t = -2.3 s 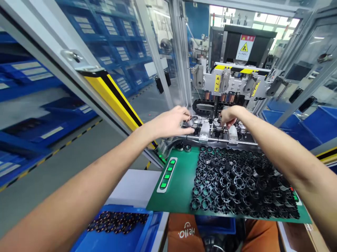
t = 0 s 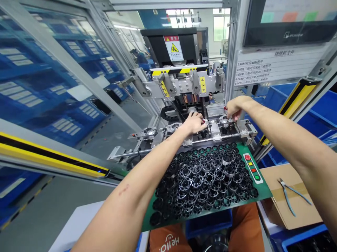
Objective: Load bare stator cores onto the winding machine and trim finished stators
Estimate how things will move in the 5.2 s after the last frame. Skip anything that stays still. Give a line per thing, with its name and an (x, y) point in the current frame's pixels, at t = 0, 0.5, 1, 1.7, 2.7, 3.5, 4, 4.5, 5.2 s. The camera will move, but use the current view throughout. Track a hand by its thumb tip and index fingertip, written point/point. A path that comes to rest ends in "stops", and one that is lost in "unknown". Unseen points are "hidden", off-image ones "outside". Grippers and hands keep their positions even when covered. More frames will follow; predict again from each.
copper-wound stator: (203, 122) (180, 119) (140, 198) (144, 188) stops
copper-wound stator: (226, 109) (227, 183) (141, 201) (152, 186) stops
bare black and steel stator core: hidden hidden hidden hidden (165, 167) (120, 232) (133, 232) (129, 222) (133, 198)
bare black and steel stator core: hidden hidden hidden hidden (171, 166) (233, 225) (269, 190) (277, 191) (271, 167)
left hand: (206, 126)/(202, 127) (184, 126)/(180, 128) (144, 204)/(140, 206) (142, 231)/(139, 226) (167, 173)/(165, 172) (127, 237)/(117, 218) (140, 232)/(141, 213) (130, 238)/(130, 208) (136, 205)/(132, 186)
right hand: (228, 120)/(231, 120) (231, 197)/(243, 201) (135, 211)/(145, 205) (159, 239)/(167, 230) (168, 171)/(173, 165) (234, 246)/(230, 201) (264, 194)/(269, 186) (272, 196)/(276, 187) (263, 175)/(265, 162)

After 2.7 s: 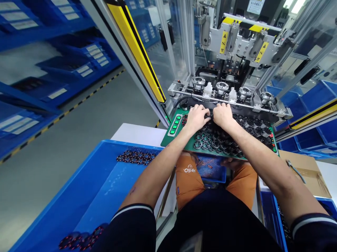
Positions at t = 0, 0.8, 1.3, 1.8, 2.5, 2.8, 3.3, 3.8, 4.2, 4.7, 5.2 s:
bare black and steel stator core: (207, 114) (187, 135) (180, 145) (184, 136) (196, 119) (245, 80) (242, 90) (240, 90) (246, 93) stops
bare black and steel stator core: (215, 113) (279, 147) (279, 159) (289, 159) (297, 140) (277, 91) (269, 94) (266, 93) (263, 97) (265, 97) (267, 97)
left hand: (210, 118)/(209, 117) (195, 137)/(190, 125) (186, 146)/(187, 136) (185, 144)/(188, 126) (200, 123)/(201, 109) (252, 86)/(250, 78) (247, 93)/(243, 87) (245, 92)/(241, 87) (249, 99)/(247, 92) (215, 106)/(211, 104) (205, 129)/(204, 128)
right hand: (215, 115)/(216, 114) (283, 152)/(279, 137) (276, 159)/(280, 158) (285, 160)/(289, 157) (289, 142)/(293, 136) (276, 95)/(275, 87) (264, 99)/(265, 93) (264, 97)/(270, 93) (268, 104)/(264, 94) (241, 108)/(240, 101) (208, 126)/(210, 126)

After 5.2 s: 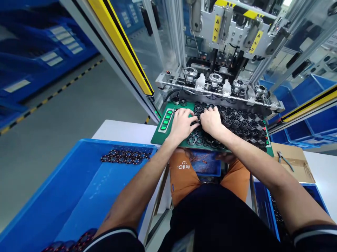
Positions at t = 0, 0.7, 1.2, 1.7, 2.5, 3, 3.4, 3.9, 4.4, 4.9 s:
bare black and steel stator core: (194, 120) (196, 127) (183, 128) (174, 129) (179, 139) (189, 59) (188, 65) (189, 65) (192, 71) (192, 73)
bare black and steel stator core: (203, 119) (283, 136) (276, 153) (279, 150) (275, 151) (234, 70) (218, 71) (216, 72) (213, 77) (212, 78)
left hand: (198, 123)/(197, 122) (203, 135)/(195, 120) unknown
right hand: (202, 120)/(204, 120) (274, 144)/(286, 129) (270, 152)/(274, 149) (275, 151)/(278, 147) (272, 151)/(276, 148) (232, 76)/(232, 68) (217, 77)/(216, 71) (216, 78)/(215, 72) (214, 85)/(213, 71) (211, 89)/(213, 75)

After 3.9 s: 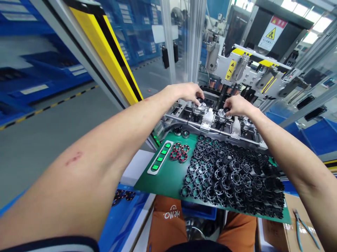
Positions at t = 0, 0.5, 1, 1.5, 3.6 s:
bare black and steel stator core: (200, 100) (202, 107) (201, 109) (201, 108) (200, 107)
bare black and steel stator core: (227, 110) (223, 114) (222, 115) (221, 115) (226, 116)
left hand: (199, 106)/(203, 99) (201, 110)/(205, 99) (203, 114)/(203, 105) (202, 113)/(203, 105) (167, 186)/(173, 183)
right hand: (226, 115)/(225, 108) (223, 122)/(224, 108) (220, 126)/(223, 111) (219, 122)/(222, 110) (281, 214)/(269, 192)

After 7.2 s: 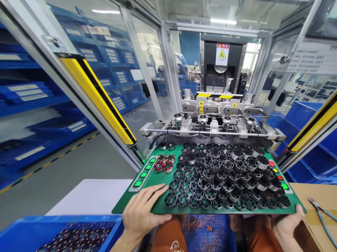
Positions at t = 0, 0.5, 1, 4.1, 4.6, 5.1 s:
left hand: (173, 216)/(167, 187) (167, 223)/(162, 198) (167, 222)/(162, 199) stops

